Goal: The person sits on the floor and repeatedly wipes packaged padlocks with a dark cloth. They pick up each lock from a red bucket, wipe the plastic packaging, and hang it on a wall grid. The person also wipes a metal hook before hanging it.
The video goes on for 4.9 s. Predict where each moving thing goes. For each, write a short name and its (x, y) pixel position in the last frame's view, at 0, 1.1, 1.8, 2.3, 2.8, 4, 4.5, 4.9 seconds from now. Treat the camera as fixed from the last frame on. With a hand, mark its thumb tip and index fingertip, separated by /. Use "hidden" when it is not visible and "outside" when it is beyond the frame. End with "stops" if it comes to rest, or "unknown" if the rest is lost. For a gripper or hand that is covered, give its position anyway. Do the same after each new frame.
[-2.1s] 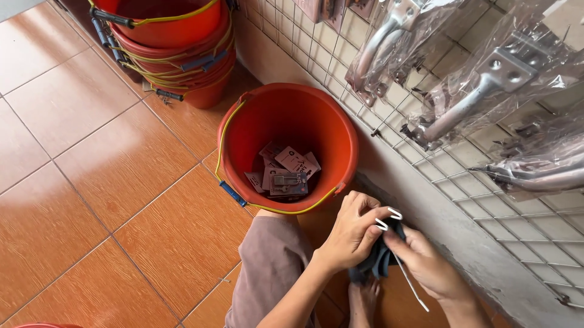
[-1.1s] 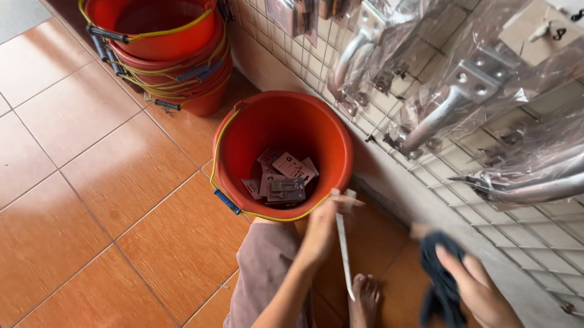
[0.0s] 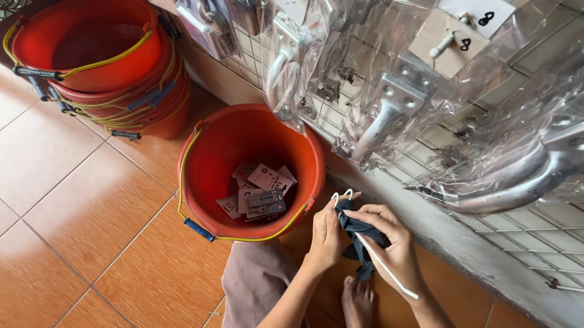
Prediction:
white metal display hook: (365, 244) (382, 250) (327, 217) (322, 222) (320, 220) (332, 265) (319, 260) (298, 238)
dark cloth: (360, 235) (362, 246) (407, 246) (342, 228) (368, 263) (362, 237) (348, 232) (356, 253)
left hand: (331, 208)/(357, 196) (342, 218)/(354, 214) (307, 193)/(328, 201) (326, 206)/(350, 206) (311, 199)/(333, 208) (338, 229)/(366, 239) (341, 233)/(348, 219) (316, 213)/(335, 215)
right hand: (357, 236)/(347, 215) (355, 242)/(354, 227) (396, 244)/(406, 215) (342, 235)/(338, 216) (359, 248)/(352, 234) (379, 225)/(365, 234) (358, 238)/(344, 239) (368, 234)/(353, 237)

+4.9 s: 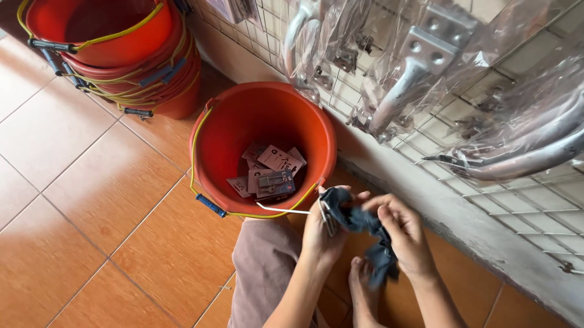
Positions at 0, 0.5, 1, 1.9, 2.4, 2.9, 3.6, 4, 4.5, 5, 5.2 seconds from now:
white metal display hook: (307, 212) (302, 207) (308, 206) outside outside outside outside hidden hidden hidden hidden
dark cloth: (365, 228) (354, 234) (358, 261) (546, 254) outside outside outside (470, 248) (352, 278) (336, 283) (330, 278)
left hand: (326, 188)/(345, 191) (314, 184)/(341, 184) (324, 180)/(352, 180) outside outside outside outside outside (264, 177)/(267, 174) (267, 179)/(269, 175) (275, 191)/(271, 181)
right hand: (378, 209)/(363, 211) (360, 240)/(353, 232) (368, 267)/(364, 266) (564, 228)/(561, 235) outside outside outside (568, 235)/(524, 196) (358, 284)/(342, 270) (341, 286)/(326, 272) (337, 284)/(320, 268)

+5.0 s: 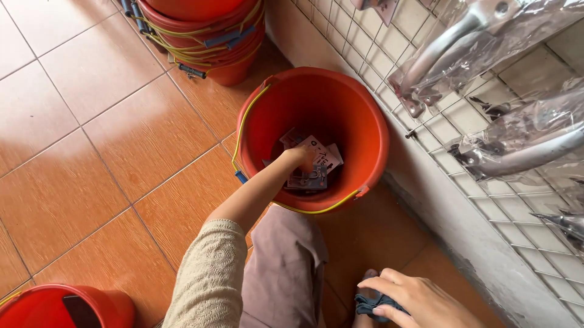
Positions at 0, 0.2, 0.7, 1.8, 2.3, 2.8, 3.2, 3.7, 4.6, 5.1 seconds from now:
dark cloth: (376, 305) (371, 299) (406, 272) (434, 313) outside outside outside outside outside outside
padlock in blue blister pack: (308, 178) (310, 176) (319, 147) (387, 262) (390, 277) (386, 288) (390, 311) (400, 322) (411, 318) outside
left hand: (305, 168)/(307, 164) (310, 181)/(307, 170) (319, 148)/(334, 133) (372, 203)/(411, 218) (384, 221)/(423, 239) (384, 261)/(417, 265) (398, 287)/(439, 293) (403, 302)/(446, 306) (395, 277)/outside (401, 295)/outside
right hand: (380, 310)/(366, 290) (378, 307)/(362, 285) (408, 266)/(392, 250) (433, 277)/(453, 252) outside/(412, 309) outside outside outside outside outside

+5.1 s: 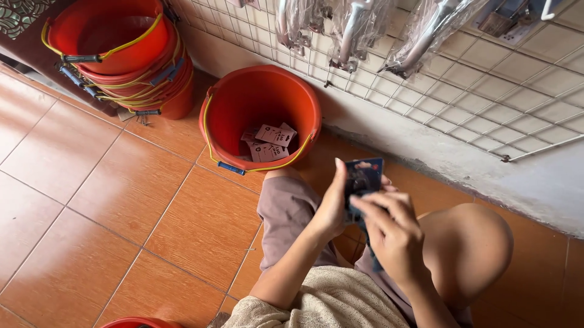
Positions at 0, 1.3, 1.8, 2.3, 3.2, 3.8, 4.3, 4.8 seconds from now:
dark cloth: (363, 214) (373, 225) (366, 185) (365, 192) (347, 190) (362, 183) (358, 178) (369, 185)
padlock in blue blister pack: (362, 187) (345, 178) (351, 178) (348, 171) (344, 171) (351, 189) stops
left hand: (334, 160)/(383, 178) (312, 149)/(369, 162) (326, 147)/(352, 158) (324, 143)/(355, 149) (318, 145)/(359, 157) (342, 163)/(363, 178) (339, 158)/(356, 174) (335, 156)/(357, 175)
right hand: (365, 211)/(354, 199) (365, 215)/(361, 200) (365, 167)/(364, 158) (367, 168)/(368, 162) (344, 189)/(340, 182) (364, 162)/(363, 157) (352, 169)/(349, 164) (363, 170)/(359, 162)

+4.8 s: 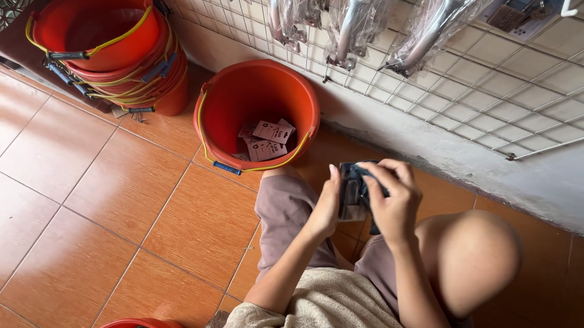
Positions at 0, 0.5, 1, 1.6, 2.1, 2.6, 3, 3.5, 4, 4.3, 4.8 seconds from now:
dark cloth: (372, 190) (374, 188) (371, 193) (345, 192) (349, 208) (371, 202) (359, 188) (362, 189) (368, 216) (353, 179) (369, 207)
padlock in blue blister pack: (353, 192) (351, 189) (352, 191) (348, 180) (332, 174) (330, 172) (349, 181) (353, 191) (344, 181) (350, 181) (339, 172)
left hand: (336, 159)/(359, 177) (336, 156)/(354, 174) (336, 162)/(356, 177) (319, 151)/(357, 166) (302, 150)/(342, 152) (301, 150)/(342, 148) (329, 160)/(356, 168) (341, 154)/(368, 171) (321, 152)/(354, 158) (327, 156)/(354, 160) (308, 147)/(343, 143)
right hand: (365, 174)/(361, 166) (369, 169)/(366, 162) (370, 172)/(370, 165) (338, 192)/(331, 188) (346, 211)/(340, 213) (366, 205)/(360, 194) (357, 174)/(355, 165) (352, 181)/(349, 174) (367, 185)/(367, 182) (347, 183)/(343, 176) (373, 185)/(377, 172)

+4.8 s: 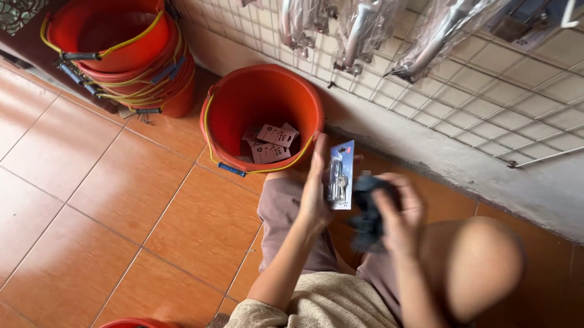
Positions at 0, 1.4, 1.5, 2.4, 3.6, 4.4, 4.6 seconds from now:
dark cloth: (370, 210) (342, 216) (369, 218) (494, 195) (497, 127) (485, 113) (488, 112)
padlock in blue blister pack: (340, 176) (335, 172) (327, 164) (544, 83) (549, 18) (553, 7) (554, 7)
left hand: (311, 150)/(346, 147) (307, 162)/(344, 150) (303, 156)/(326, 137) (499, 130)/(500, 85) (466, 112)/(467, 79) (361, 151)/(368, 142) (333, 158)/(337, 148)
right hand: (374, 189)/(378, 176) (335, 216)/(329, 205) (364, 210)/(355, 198) (514, 144)/(510, 133) (521, 68)/(523, 67) (516, 50)/(519, 47) (515, 58)/(515, 52)

